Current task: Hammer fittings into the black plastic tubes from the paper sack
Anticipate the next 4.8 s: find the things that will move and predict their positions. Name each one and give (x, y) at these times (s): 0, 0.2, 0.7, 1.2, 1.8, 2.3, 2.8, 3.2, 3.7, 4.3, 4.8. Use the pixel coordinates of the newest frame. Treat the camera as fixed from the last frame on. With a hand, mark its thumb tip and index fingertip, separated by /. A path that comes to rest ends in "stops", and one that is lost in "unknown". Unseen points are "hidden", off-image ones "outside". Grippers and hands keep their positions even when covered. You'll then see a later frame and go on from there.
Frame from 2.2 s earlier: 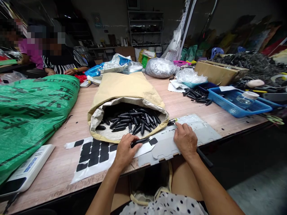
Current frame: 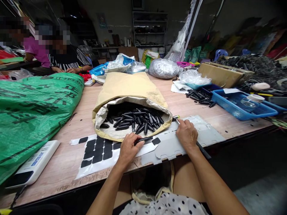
small hammer with black handle: (190, 136) (190, 135) (190, 135) (190, 136) (192, 134) (163, 153) (164, 154) (190, 129) (191, 134) stops
black plastic tube: (144, 139) (159, 164) hidden hidden hidden hidden hidden hidden hidden hidden hidden
black plastic tube: hidden hidden hidden (142, 128) (144, 141) (142, 142) (141, 142) (144, 138) (150, 148) hidden hidden
left hand: (143, 142)/(143, 141) (155, 163)/(156, 166) (161, 189)/(161, 184) (146, 130)/(143, 131) (143, 143)/(143, 141) (143, 143)/(143, 141) (143, 143)/(143, 141) (140, 136)/(140, 145) (148, 149)/(149, 152) (161, 191)/(162, 185) (141, 130)/(139, 129)
right hand: (181, 125)/(179, 120) (180, 125)/(179, 120) (180, 125)/(179, 120) (180, 125)/(179, 120) (184, 124)/(183, 118) (154, 144)/(148, 137) (158, 143)/(152, 136) (183, 122)/(181, 117) (181, 124)/(179, 119) stops

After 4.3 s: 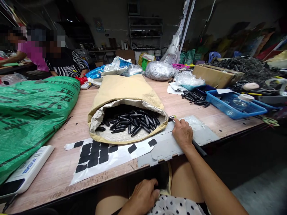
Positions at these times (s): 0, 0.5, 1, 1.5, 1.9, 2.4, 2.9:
small hammer with black handle: (187, 134) (186, 134) (186, 134) (172, 145) (160, 155) (174, 144) (186, 137)
black plastic tube: hidden (136, 130) (141, 142) (140, 143) (138, 144) (140, 143) (141, 143)
left hand: (158, 193)/(159, 187) (137, 132)/(135, 131) (141, 145)/(141, 143) stops
right hand: (176, 124)/(175, 120) (176, 124)/(175, 120) (177, 124)/(175, 120) (162, 136)/(159, 129) (153, 146)/(146, 139) (166, 135)/(161, 127) (175, 127)/(173, 121)

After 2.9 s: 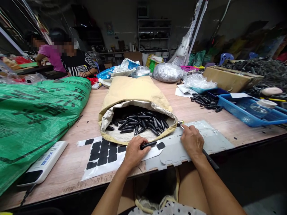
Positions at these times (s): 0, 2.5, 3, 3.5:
open paper sack with woven lining: (157, 190) (152, 191) (155, 190) (163, 192)
right hand: (185, 131)/(182, 125) (171, 184)/(172, 189) (175, 182)/(176, 175) (189, 181)/(185, 169)

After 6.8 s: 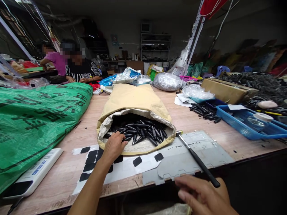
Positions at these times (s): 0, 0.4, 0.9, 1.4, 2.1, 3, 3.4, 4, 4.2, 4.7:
small hammer with black handle: (196, 156) (195, 155) (181, 167) (163, 176) (200, 156) (198, 158) stops
black plastic tube: (125, 138) (143, 157) (144, 159) (143, 159) (144, 158) hidden hidden hidden hidden hidden
black plastic tube: hidden hidden hidden hidden hidden hidden hidden (134, 137) (137, 140) (146, 157)
left hand: (125, 140)/(125, 140) (144, 158)/(143, 157) (145, 161)/(145, 159) (145, 160)/(144, 160) (146, 160)/(145, 159) (155, 203)/(156, 197) unknown

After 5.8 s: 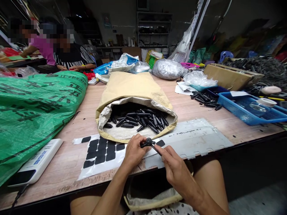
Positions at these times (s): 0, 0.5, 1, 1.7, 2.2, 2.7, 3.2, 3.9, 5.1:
small hammer with black handle: (169, 161) (180, 153) (199, 145) (199, 145) (200, 145) (200, 146) (191, 151) (173, 161) (209, 143)
black plastic tube: (146, 144) (148, 144) (148, 144) (160, 186) hidden hidden hidden hidden hidden
black plastic tube: hidden hidden hidden hidden hidden (142, 141) (148, 144) stops
left hand: (149, 146)/(149, 144) (147, 147)/(149, 144) (148, 147)/(149, 144) (160, 191)/(160, 185) (149, 135)/(147, 134) (142, 142)/(140, 141) (149, 146)/(149, 144) (148, 146)/(148, 144) (148, 147)/(150, 146)
right hand: (167, 157)/(156, 144) (176, 149)/(168, 136) (191, 135)/(187, 127) (190, 135)/(187, 127) (189, 135)/(187, 127) (190, 134)/(187, 127) (186, 142)/(180, 131) (171, 154)/(159, 142) (152, 148)/(149, 147)

